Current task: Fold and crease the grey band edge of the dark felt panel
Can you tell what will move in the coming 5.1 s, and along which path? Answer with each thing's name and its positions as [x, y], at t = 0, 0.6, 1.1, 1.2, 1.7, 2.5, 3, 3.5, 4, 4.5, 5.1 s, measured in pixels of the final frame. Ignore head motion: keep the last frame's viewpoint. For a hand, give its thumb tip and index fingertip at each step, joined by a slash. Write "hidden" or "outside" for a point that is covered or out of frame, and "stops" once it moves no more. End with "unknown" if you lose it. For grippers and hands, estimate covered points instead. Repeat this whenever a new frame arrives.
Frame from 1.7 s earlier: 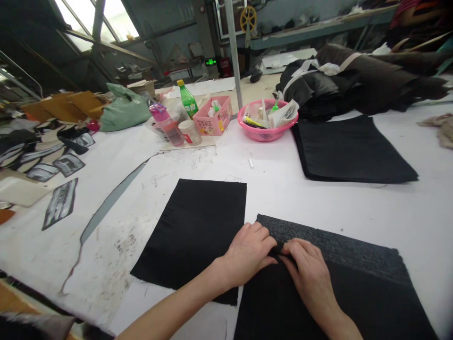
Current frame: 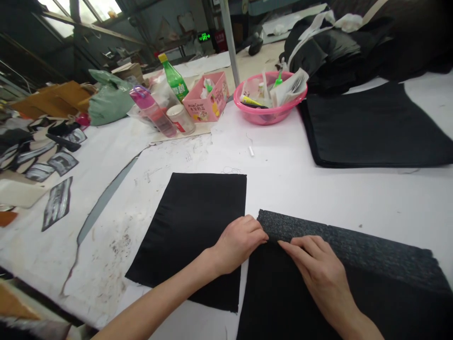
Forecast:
dark felt panel with grey band: [343, 288] [334, 277] [334, 277] [334, 277] [331, 276] [342, 289] [351, 301] [353, 309] [353, 311] [355, 315] [356, 316]
left hand: [266, 239]/[267, 241] [260, 241]/[263, 242] [260, 243]/[264, 242] [260, 242]/[263, 242] [259, 244]/[265, 241] [257, 247]/[266, 236] [261, 256]/[271, 242] [263, 257]/[275, 243] [269, 259]/[283, 246] [273, 261]/[289, 249] [283, 265]/[301, 253]
right hand: [293, 249]/[281, 243] [296, 249]/[279, 244] [297, 249]/[278, 243] [297, 249]/[278, 243] [295, 249]/[276, 240] [292, 251]/[275, 240] [298, 257]/[281, 246] [309, 259]/[292, 248] [311, 258]/[293, 249] [330, 265]/[309, 254] [336, 265]/[314, 255]

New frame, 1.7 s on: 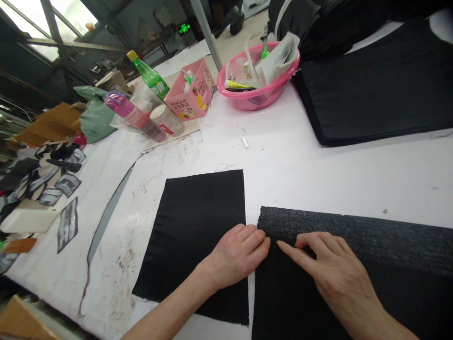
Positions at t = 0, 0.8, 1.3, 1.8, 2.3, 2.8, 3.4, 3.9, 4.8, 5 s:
dark felt panel with grey band: [354, 283] [371, 300] [385, 316] [388, 325] [389, 327] [392, 331] [394, 332] [395, 333] [390, 333] [389, 332]
left hand: [263, 248]/[269, 243] [260, 253]/[269, 239] [266, 262]/[277, 243] [269, 263]/[282, 245] [277, 264]/[292, 246] [282, 266]/[299, 249] [294, 269]/[314, 253] [301, 272]/[323, 257] [324, 276]/[348, 261] [328, 276]/[354, 262]
right hand: [304, 252]/[281, 242] [302, 255]/[281, 242] [309, 263]/[288, 249] [324, 262]/[301, 249] [325, 261]/[303, 251] [352, 268]/[324, 255] [359, 267]/[330, 255] [387, 274]/[352, 261] [401, 280]/[369, 266] [401, 279]/[370, 267]

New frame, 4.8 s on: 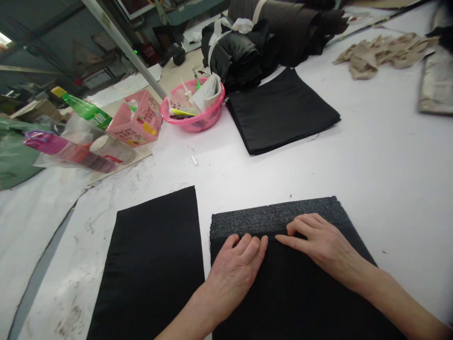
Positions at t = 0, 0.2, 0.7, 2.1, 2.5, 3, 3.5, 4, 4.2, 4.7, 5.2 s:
dark felt panel with grey band: [289, 280] [289, 279] [288, 279] [291, 276] [291, 273] [291, 272] [289, 272] [289, 272] [288, 271] [285, 270] [283, 269]
left hand: [254, 256]/[268, 239] [257, 255]/[272, 238] [266, 256]/[280, 238] [298, 251]/[310, 234] [303, 250]/[316, 233] [312, 250]/[324, 233] [319, 251]/[332, 233] [326, 249]/[335, 232] [331, 250]/[340, 232] [336, 251]/[342, 237] [339, 251]/[349, 233]
right hand: [292, 240]/[278, 238] [292, 240]/[278, 238] [310, 238]/[292, 235] [335, 237]/[316, 232] [346, 235]/[326, 231] [348, 238]/[330, 232] [366, 235]/[343, 231] [365, 237]/[342, 229] [367, 237]/[344, 229] [373, 239]/[351, 230] [387, 234]/[375, 222]

